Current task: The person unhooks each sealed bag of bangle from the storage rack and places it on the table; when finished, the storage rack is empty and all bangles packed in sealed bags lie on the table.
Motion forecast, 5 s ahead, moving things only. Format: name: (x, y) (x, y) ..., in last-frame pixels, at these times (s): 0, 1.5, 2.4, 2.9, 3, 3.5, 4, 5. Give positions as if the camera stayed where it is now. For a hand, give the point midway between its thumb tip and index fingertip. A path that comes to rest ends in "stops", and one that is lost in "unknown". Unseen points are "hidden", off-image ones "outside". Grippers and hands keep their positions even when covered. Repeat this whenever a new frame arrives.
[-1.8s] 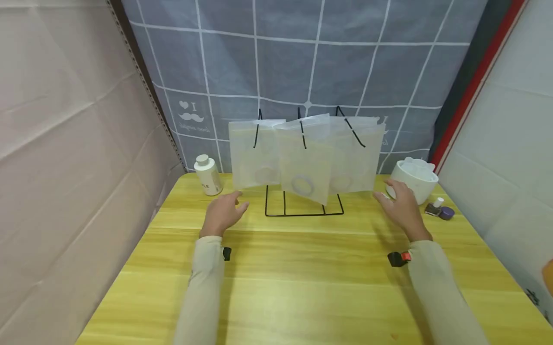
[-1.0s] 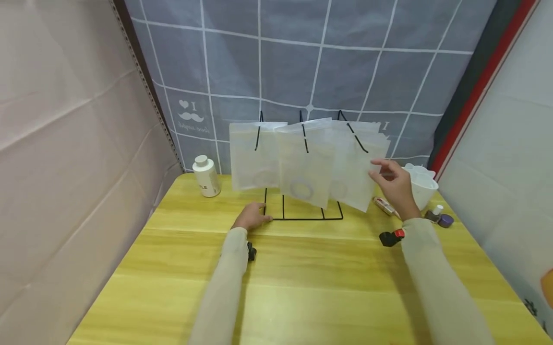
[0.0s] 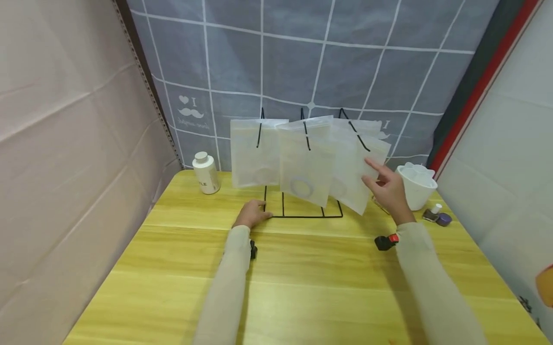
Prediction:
sealed bag with pink bangle: (356, 172) (441, 274) (455, 274) (457, 277) (458, 278) (475, 296) stops
right hand: (366, 169) (453, 248) (464, 256) (465, 256) (465, 257) (433, 225) (369, 164) (366, 155)

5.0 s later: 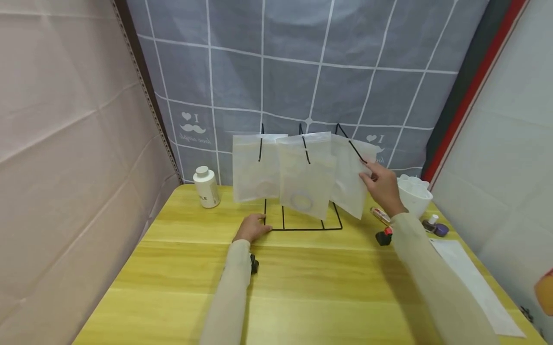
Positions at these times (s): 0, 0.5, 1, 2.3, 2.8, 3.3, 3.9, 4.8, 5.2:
sealed bag with pale pink bangle: (351, 176) (357, 186) (380, 201) (401, 274) (402, 268) (407, 257) stops
sealed bag with blue-grey bangle: (306, 177) (306, 177) (306, 177) (306, 177) (306, 177) (306, 177) (306, 177) (308, 185) (310, 188)
right hand: (362, 166) (375, 178) (401, 194) (405, 260) (408, 261) (401, 250) (330, 196) (318, 181) (321, 187)

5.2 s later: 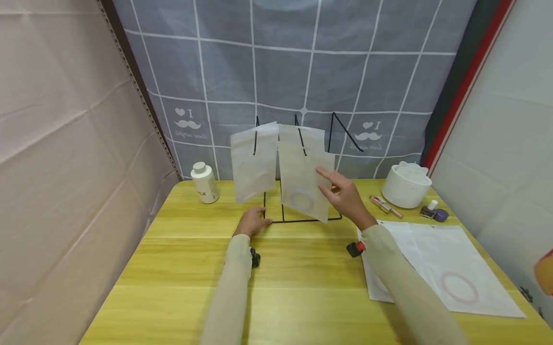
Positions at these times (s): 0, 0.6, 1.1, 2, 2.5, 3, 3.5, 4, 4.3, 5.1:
sealed bag with blue-grey bangle: (306, 182) (309, 188) (326, 225) (344, 259) stops
sealed bag with dark brown bangle: (303, 136) (303, 136) (303, 136) (303, 136) (303, 136) (303, 136) (303, 136) (308, 159) (302, 163) (305, 178)
right hand: (318, 179) (325, 184) (349, 210) (352, 244) (356, 249) (356, 243) (328, 197) (310, 159) (308, 157) (317, 168)

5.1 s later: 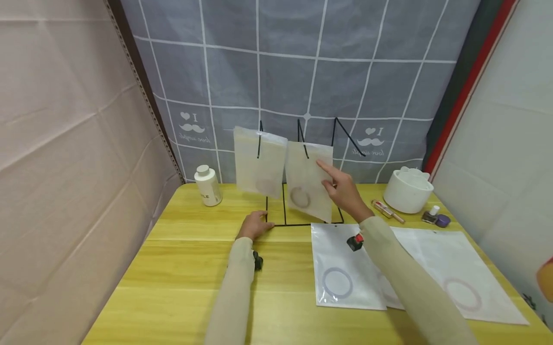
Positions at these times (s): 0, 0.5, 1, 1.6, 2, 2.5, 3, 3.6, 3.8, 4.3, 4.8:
sealed bag with dark brown bangle: (309, 180) (311, 190) (310, 233) (293, 264) stops
left hand: (270, 219) (271, 219) (270, 218) (270, 214) (272, 219) (271, 221) (271, 221) (271, 220) (268, 213) (241, 161) (251, 160)
right hand: (320, 171) (325, 183) (325, 219) (304, 245) (299, 249) (308, 242) (343, 216) stops

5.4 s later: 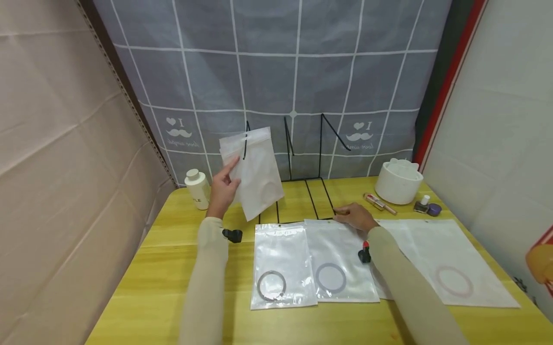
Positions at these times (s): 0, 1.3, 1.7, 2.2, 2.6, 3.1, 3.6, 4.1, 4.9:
sealed bag with mauve bangle: (253, 172) (233, 266) (228, 269) (227, 269) (226, 269) (231, 272) stops
sealed bag with lavender bangle: hidden (247, 163) (247, 163) (247, 163) (247, 163) (247, 163) (247, 166) (251, 170) (235, 194)
left hand: (238, 168) (218, 245) (216, 251) (218, 252) (217, 254) (220, 208) (235, 161) (236, 157) (222, 183)

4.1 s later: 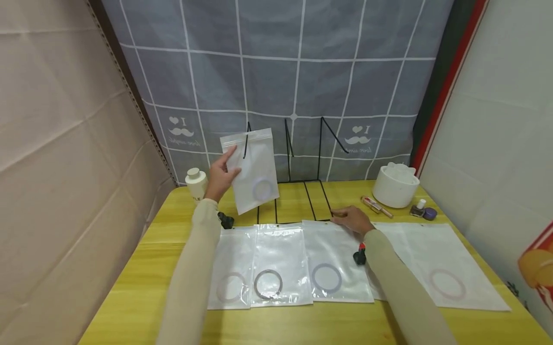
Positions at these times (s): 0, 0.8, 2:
sealed bag with lavender bangle: (251, 170) (235, 192) hidden
left hand: (237, 156) (223, 181) unknown

